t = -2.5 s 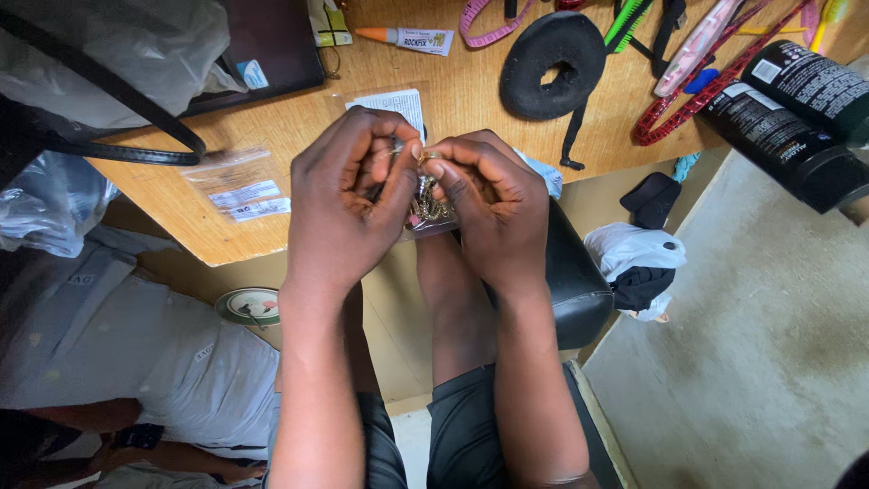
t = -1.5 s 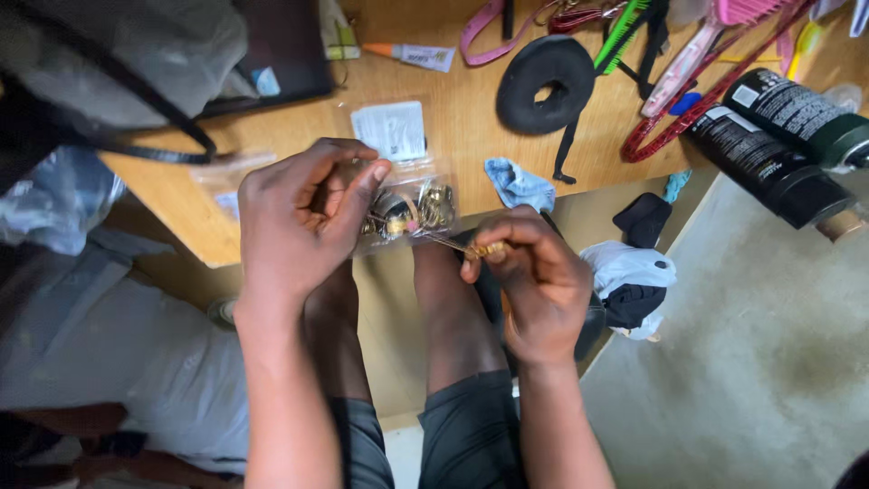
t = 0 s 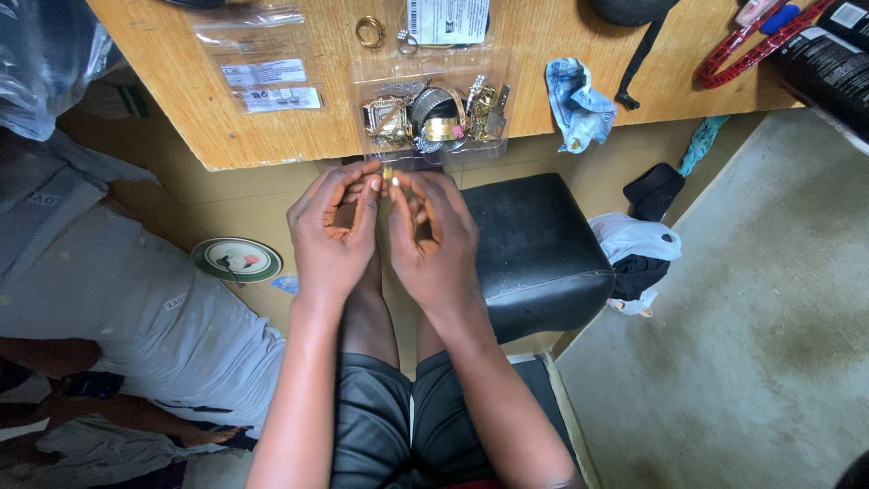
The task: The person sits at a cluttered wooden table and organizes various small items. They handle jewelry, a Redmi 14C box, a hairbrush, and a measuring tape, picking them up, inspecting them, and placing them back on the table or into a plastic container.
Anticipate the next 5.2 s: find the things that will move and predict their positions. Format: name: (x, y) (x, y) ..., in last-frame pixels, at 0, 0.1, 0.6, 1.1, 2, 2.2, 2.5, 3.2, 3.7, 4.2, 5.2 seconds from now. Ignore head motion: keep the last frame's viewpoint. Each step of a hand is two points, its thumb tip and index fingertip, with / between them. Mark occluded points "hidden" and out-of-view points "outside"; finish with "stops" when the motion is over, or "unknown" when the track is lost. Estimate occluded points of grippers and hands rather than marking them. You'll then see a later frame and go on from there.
gold rings bunch: (369, 31) (369, 31) (369, 31) (400, 75) (453, 150) (473, 126) (485, 63) (518, 24) outside outside outside
left hand: (374, 183)/(373, 165) (377, 182)/(373, 171) (390, 70)/(372, 42) (417, 53)/(409, 41) (461, 160)/(453, 138) (475, 128)/(473, 110) (494, 54)/(495, 35) outside outside outside outside
right hand: (397, 200)/(403, 176) (395, 193)/(401, 163) (438, 196)/(438, 174) (456, 186)/(456, 168) (463, 167)/(469, 132) (484, 142)/(492, 103) (521, 75)/(521, 43) (551, 24)/outside outside outside outside

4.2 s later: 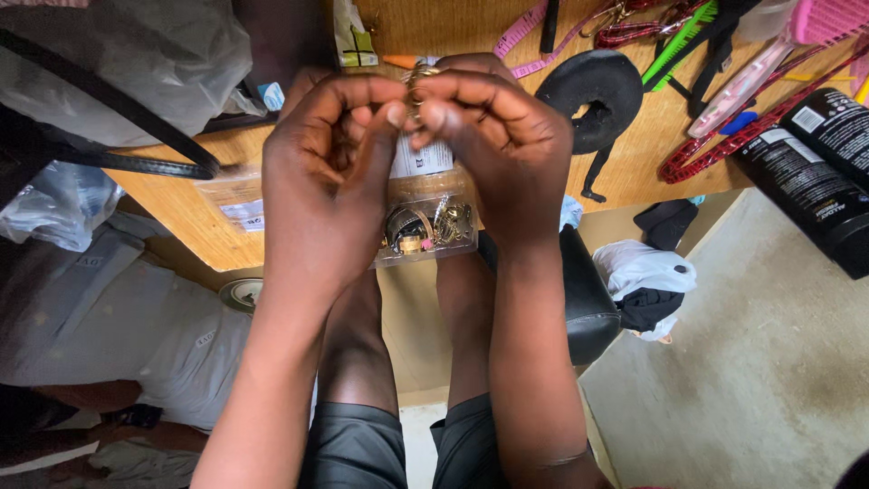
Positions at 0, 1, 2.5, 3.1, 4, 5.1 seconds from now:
gold rings bunch: (417, 92) (415, 98) (362, 248) hidden hidden hidden
zip bag with large white label: (421, 152) (421, 152) (421, 152) (421, 152) (316, 217) (226, 218)
glue tube with orange cap: (405, 61) (405, 61) hidden hidden hidden (455, 73)
crumpled white and yellow tube: (353, 38) (353, 38) hidden hidden hidden (343, 58)
left hand: (402, 111)/(405, 93) (394, 113)/(394, 92) (352, 253)/(347, 240) (261, 217)/(210, 215) (318, 208)/(304, 180) (372, 49)/(326, 27)
right hand: (436, 110)/(427, 91) (441, 99)/(441, 67) (373, 239)/(357, 224) (423, 156)/(471, 142) (349, 201)/(361, 154) (459, 82)/(474, 73)

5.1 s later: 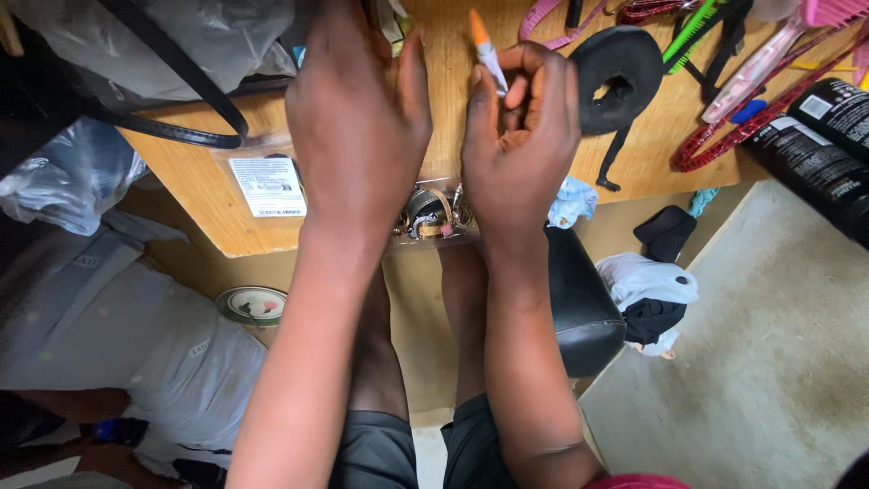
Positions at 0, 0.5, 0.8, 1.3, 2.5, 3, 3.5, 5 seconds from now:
glue tube with orange cap: (487, 54) (498, 52) (301, 169) (322, 119) stops
crumpled white and yellow tube: (392, 23) (420, 90) (290, 211) (270, 172) stops
left hand: (406, 31)/(364, 6) (393, 95)/(384, 88) (267, 207)/(264, 207) (344, 235)/(332, 225) (364, 257)/(457, 189) (576, 109)/(664, 36) outside (504, 96)/outside
right hand: (486, 69)/(500, 60) (478, 85)/(493, 62) (317, 194)/(314, 169) (494, 216)/(500, 205) (632, 309)/(586, 202) (810, 223)/(781, 87) outside (562, 129)/(554, 91)

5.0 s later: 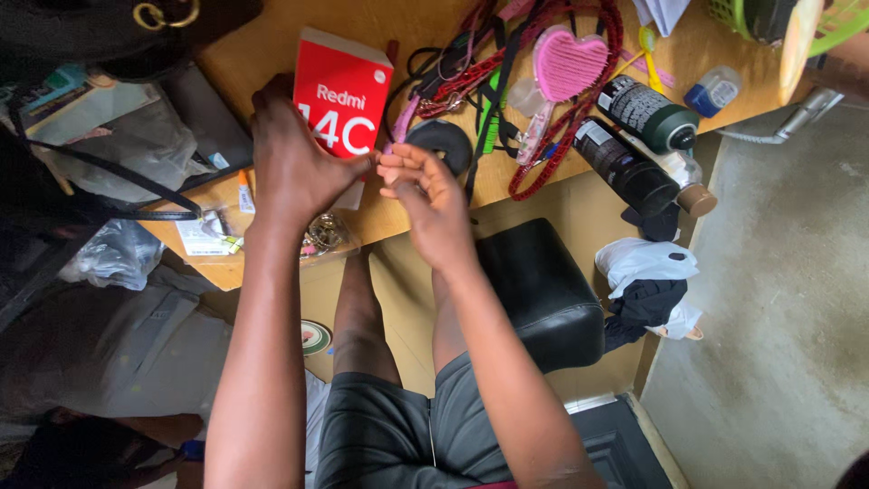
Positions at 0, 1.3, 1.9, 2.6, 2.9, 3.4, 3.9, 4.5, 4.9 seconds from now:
clear plastic jewelry tray: (320, 238) (278, 242) (266, 261) stops
red Redmi 14C box lid: (339, 109) (295, 128) (281, 140) (353, 160) (423, 116) (400, 123) stops
white phone box base: (348, 143) (305, 149) (313, 150) (313, 150) (313, 150) (337, 139) stops
white cardboard box insert: hidden hidden hidden (335, 144) (335, 144) (338, 138) (336, 151) (466, 128) (491, 96)
left hand: (366, 156)/(294, 98) (283, 237)/(264, 221) (277, 221)/(279, 202) (251, 233)/(248, 218) (309, 215)/(290, 201) (362, 205)/(351, 200) (357, 229)/(349, 219) (404, 236)/(366, 207) (281, 252)/(279, 243)
right hand: (394, 171)/(393, 145) (335, 88)/(346, 65) (277, 160)/(358, 109) (394, 159)/(450, 101) (505, 71)/(496, 51) (524, 137)/(541, 123) (378, 213)/(394, 174) (493, 192)/(511, 173) (518, 120)/(531, 113)

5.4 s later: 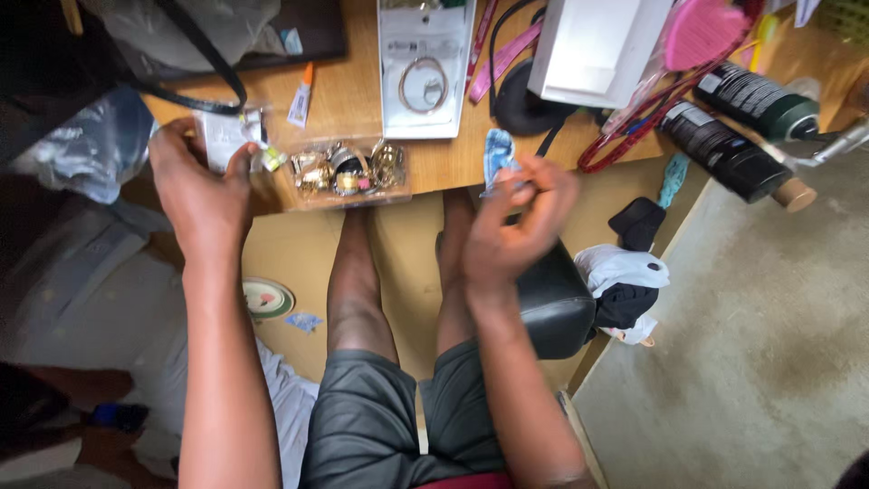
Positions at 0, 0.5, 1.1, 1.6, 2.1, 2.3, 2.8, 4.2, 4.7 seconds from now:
zip bag with large white label: (227, 139) (241, 162) (359, 137) (418, 57) (411, 69) (414, 73) (419, 79) stops
clear zip bag with two narrow labels: hidden hidden (222, 130) (222, 130) (222, 130) (222, 130) (222, 130) (410, 31) (413, 23)
left hand: (249, 151)/(196, 130) (217, 171)/(205, 176) (332, 148)/(316, 127) (387, 82)/(375, 61) (407, 114)/(392, 57) (409, 125)/(392, 71) (230, 165)/(183, 156) (389, 43)/(373, 32) (386, 60)/outside
right hand: (512, 172)/(518, 163) (475, 165)/(476, 158) (395, 149)/(388, 136) (438, 96)/(454, 75) (420, 106)/(434, 63) (420, 107)/(434, 61) (447, 115)/(440, 79) (518, 82)/(519, 62) (548, 97)/(562, 76)

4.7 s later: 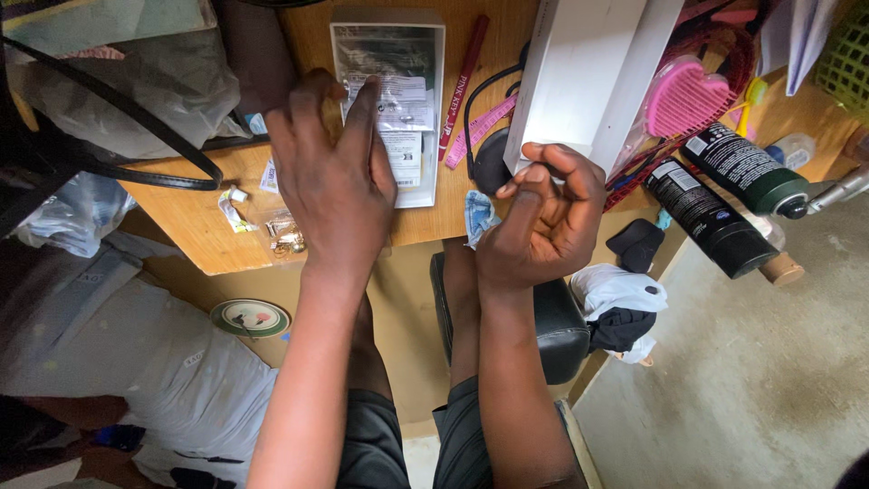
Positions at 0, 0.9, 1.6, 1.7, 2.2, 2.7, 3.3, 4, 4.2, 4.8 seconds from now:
red Redmi 14C box lid: (595, 84) (595, 84) (580, 102) (593, 92) (558, 80) (542, 73) (571, 83) stops
white cardboard box insert: (591, 75) (591, 75) (574, 91) (586, 76) (572, 75) (591, 77) (612, 153) (397, 118) (392, 118) (395, 108)
left hand: (367, 131)/(369, 76) (348, 138)/(395, 65) (565, 193)/(602, 147) (590, 158)/(608, 102) (574, 165)/(567, 139) (567, 161)/(569, 134) (580, 242)/(585, 201) (356, 163)/(344, 137) (355, 165)/(346, 136) (415, 138)/(404, 60)
right hand: (537, 171)/(552, 152) (665, 208)/(653, 173) (602, 178)/(606, 144) (594, 176)/(596, 145) (595, 175)/(602, 137) (605, 162)/(605, 138) (639, 215)/(627, 188) (426, 199)/(432, 189) (430, 189)/(440, 185) (423, 177)/(438, 186)

